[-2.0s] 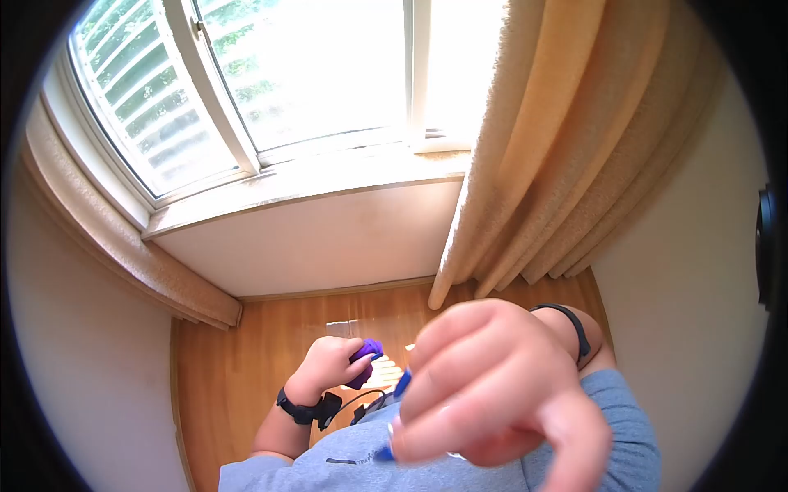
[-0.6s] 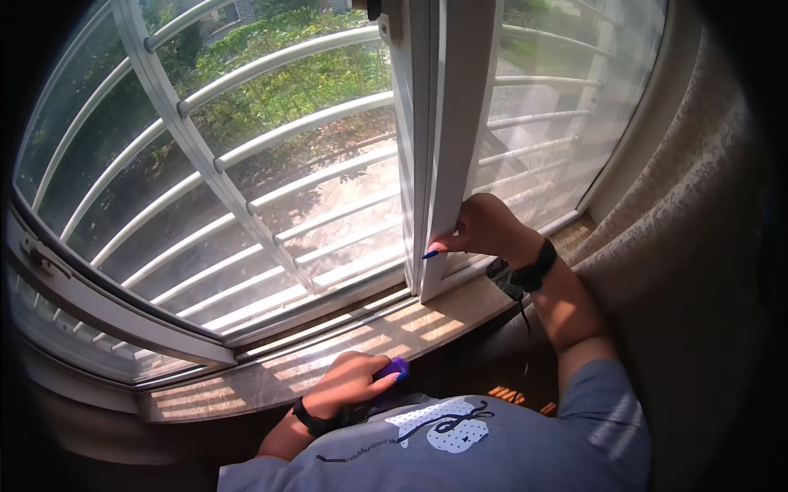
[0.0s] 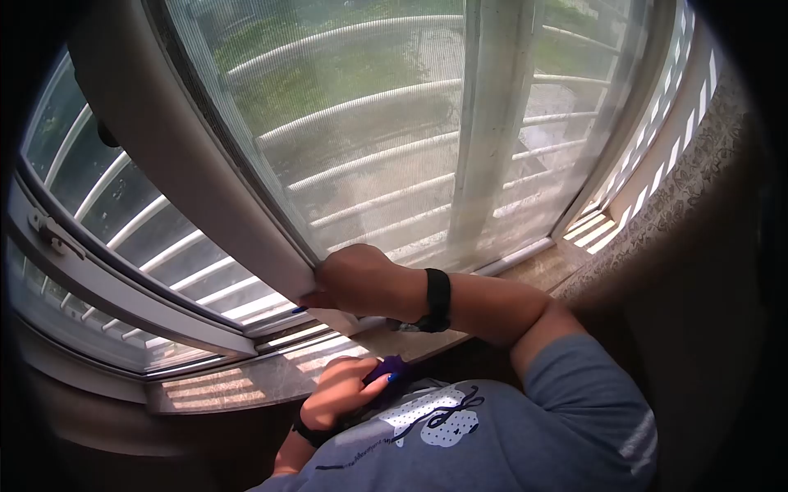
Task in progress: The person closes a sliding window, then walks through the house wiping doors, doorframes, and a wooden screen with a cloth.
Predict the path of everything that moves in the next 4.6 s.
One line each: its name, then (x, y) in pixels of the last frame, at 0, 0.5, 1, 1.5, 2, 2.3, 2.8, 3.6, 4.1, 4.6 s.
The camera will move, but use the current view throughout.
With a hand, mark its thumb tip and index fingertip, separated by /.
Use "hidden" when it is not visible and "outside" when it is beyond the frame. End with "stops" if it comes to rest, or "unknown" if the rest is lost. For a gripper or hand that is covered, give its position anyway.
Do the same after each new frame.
purple cloth: (388, 374) (331, 401) (305, 416) (277, 384) (297, 386) (372, 385) (491, 326) (317, 382) (280, 387) (295, 396)
sliding mesh window screen: (406, 148) (204, 247) (220, 239) (304, 192) (316, 189) (408, 169) (598, 142) (562, 173) stops
sliding glass window with dark handle: (345, 148) (218, 231) (232, 224) (263, 194) (271, 161) stops
left hand: (389, 380)/(375, 375) (331, 402)/(325, 395) (302, 416)/(299, 405) (242, 350)/(224, 341) (277, 340)/(253, 339) (380, 333)/(371, 318) (491, 285)/(492, 272) (289, 325)/(281, 330) (225, 333)/(238, 306) (282, 369)/(275, 360)
right hand: (304, 304)/(336, 292) (204, 350)/(233, 330) (193, 347)/(225, 335) (283, 328)/(318, 314) (340, 351)/(368, 340) (354, 357)/(367, 338) (466, 271)/(472, 246) (256, 343)/(268, 321) (214, 344)/(231, 322) (260, 375)/(268, 362)

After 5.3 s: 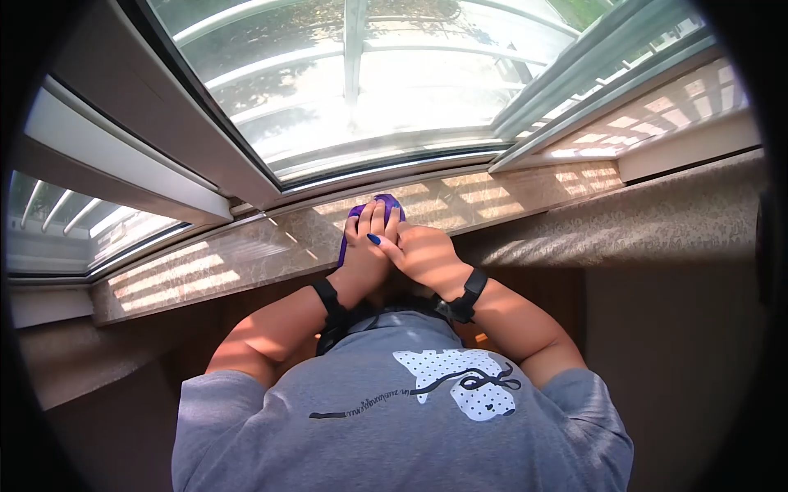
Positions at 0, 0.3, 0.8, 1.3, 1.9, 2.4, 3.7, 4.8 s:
purple cloth: (374, 215) (442, 208) (462, 201) (323, 233) (384, 218) (395, 213) (303, 258) (299, 266)
left hand: (397, 242)/(394, 211) (460, 233)/(462, 202) (468, 225)/(466, 197) (343, 250)/(332, 228) (396, 249)/(394, 224) (407, 244)/(400, 214) (162, 227)/(168, 219) (211, 210)/(216, 202)
right hand: (382, 244)/(401, 243) (448, 244)/(466, 242) (456, 226)/(469, 212) (326, 267)/(339, 243) (380, 257)/(400, 242) (379, 249)/(397, 229) (309, 254)/(332, 246) (331, 248)/(348, 232)

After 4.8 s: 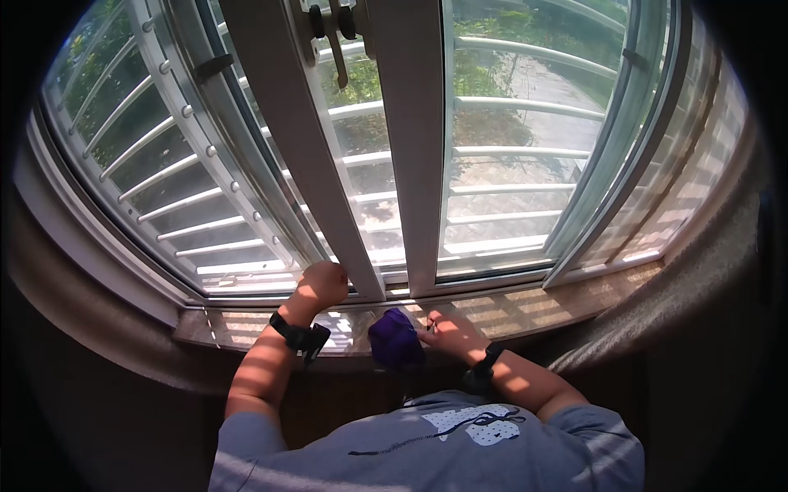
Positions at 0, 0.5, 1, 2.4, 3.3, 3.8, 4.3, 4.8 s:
purple cloth: (394, 338) (398, 337) (386, 338) (375, 345) (384, 328) (442, 323) (395, 328) (511, 309)
sliding glass window with light latch: (265, 135) (279, 110) (287, 162) (179, 195) stops
left hand: (339, 284)/(343, 281) (357, 281)/(359, 280) (359, 280)/(361, 279) (314, 271)/(308, 287) (361, 348)/(360, 327) (451, 358)/(453, 327) (394, 351)/(391, 333) (497, 317)/(498, 307)
right hand: (419, 331)/(432, 324) (412, 368)/(425, 355) (394, 364)/(397, 334) (321, 296)/(341, 268) (364, 360)/(367, 348) (419, 358)/(414, 332) (379, 362)/(376, 359) (477, 335)/(473, 330)

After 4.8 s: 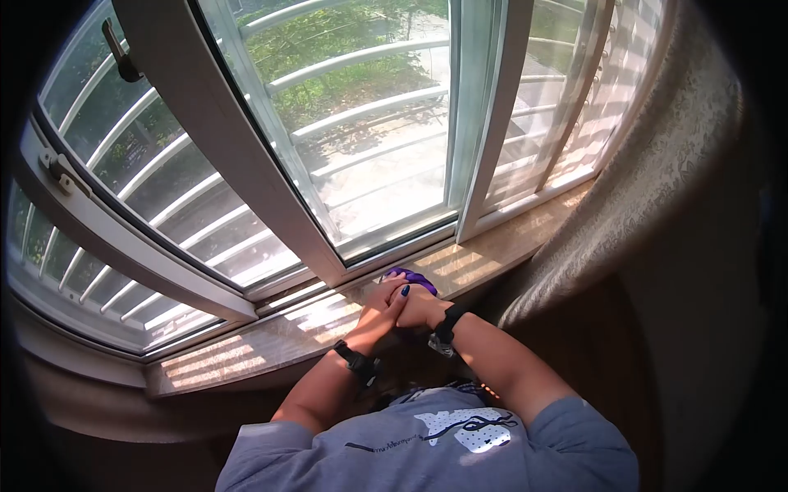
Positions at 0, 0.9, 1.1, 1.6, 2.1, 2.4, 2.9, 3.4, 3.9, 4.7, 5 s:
purple cloth: (412, 282) (323, 318) (288, 331) (369, 293) (423, 272) (380, 318) (252, 373) (250, 392) (318, 350) (406, 261) (366, 286)
left hand: (406, 292)/(406, 281) (319, 321)/(319, 316) (284, 336)/(292, 336) (353, 300)/(359, 299) (425, 271)/(426, 272) (363, 297)/(367, 302) (240, 351)/(246, 347) (238, 366)/(238, 362) (309, 334)/(303, 327) (416, 312)/(396, 274) (366, 331)/(354, 300)
right hand: (393, 315)/(389, 310) (322, 343)/(319, 343) (294, 357)/(294, 350) (359, 316)/(350, 310) (428, 286)/(421, 285) (370, 312)/(368, 309) (246, 363)/(251, 360) (233, 386)/(236, 382) (312, 346)/(314, 340) (398, 301)/(396, 297) (358, 324)/(359, 319)

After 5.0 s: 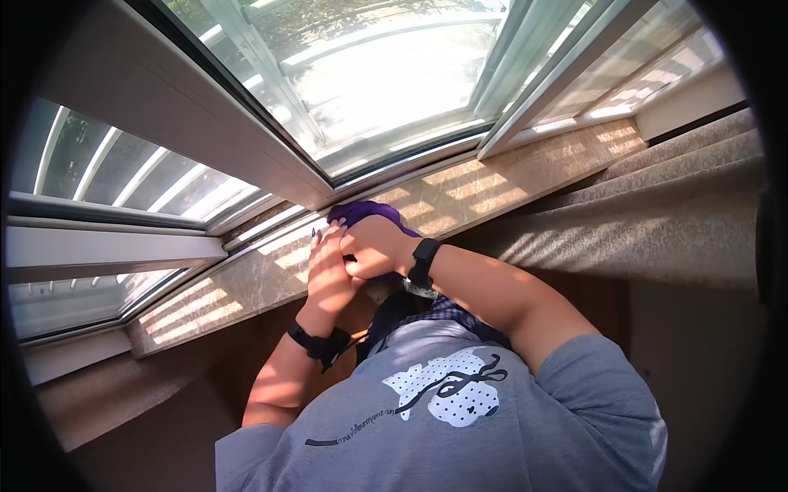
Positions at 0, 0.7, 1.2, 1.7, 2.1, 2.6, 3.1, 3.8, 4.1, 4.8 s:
purple cloth: (367, 219) (485, 260) (624, 399) (648, 406) (652, 424) (642, 462) (641, 466) (625, 488) (624, 488) outside
left hand: (363, 268)/(349, 231) (469, 267)/(483, 248) (619, 402)/(629, 397) (648, 406)/(650, 401) (654, 421)/(654, 418) (646, 455)/(645, 455) (643, 460)/(642, 459) (630, 482)/(629, 482) (628, 482)/(627, 481) outside
right hand: (354, 264)/(355, 255) (525, 334)/(525, 319) (618, 407)/(618, 401) (646, 410)/(642, 409) (649, 431)/(646, 431) (639, 467)/(638, 468) (638, 475)/(636, 475) outside outside outside

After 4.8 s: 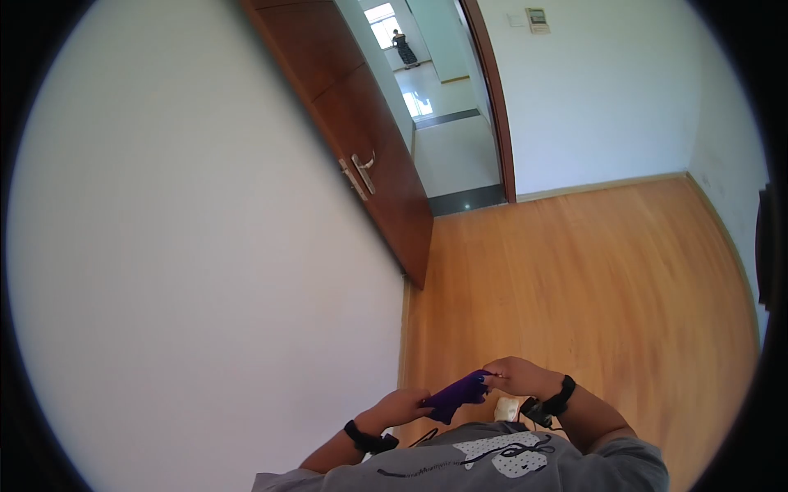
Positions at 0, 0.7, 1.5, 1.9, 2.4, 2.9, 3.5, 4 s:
purple cloth: (457, 395) (443, 194) (387, 125) (357, 148) (361, 139) (351, 134) (335, 135) (347, 129)
left hand: (432, 410)/(426, 404) (435, 226)/(436, 227) (390, 132)/(385, 128) (358, 152)/(354, 148) (363, 132)/(363, 136) (353, 138)/(351, 141) (342, 135)/(337, 139) (352, 132)/(349, 135)
right hand: (485, 378)/(485, 381) (450, 190)/(455, 191) (403, 122)/(396, 120) (371, 141)/(369, 144) (372, 131)/(371, 134) (361, 128)/(350, 128) (345, 130)/(331, 130) (357, 123)/(346, 125)

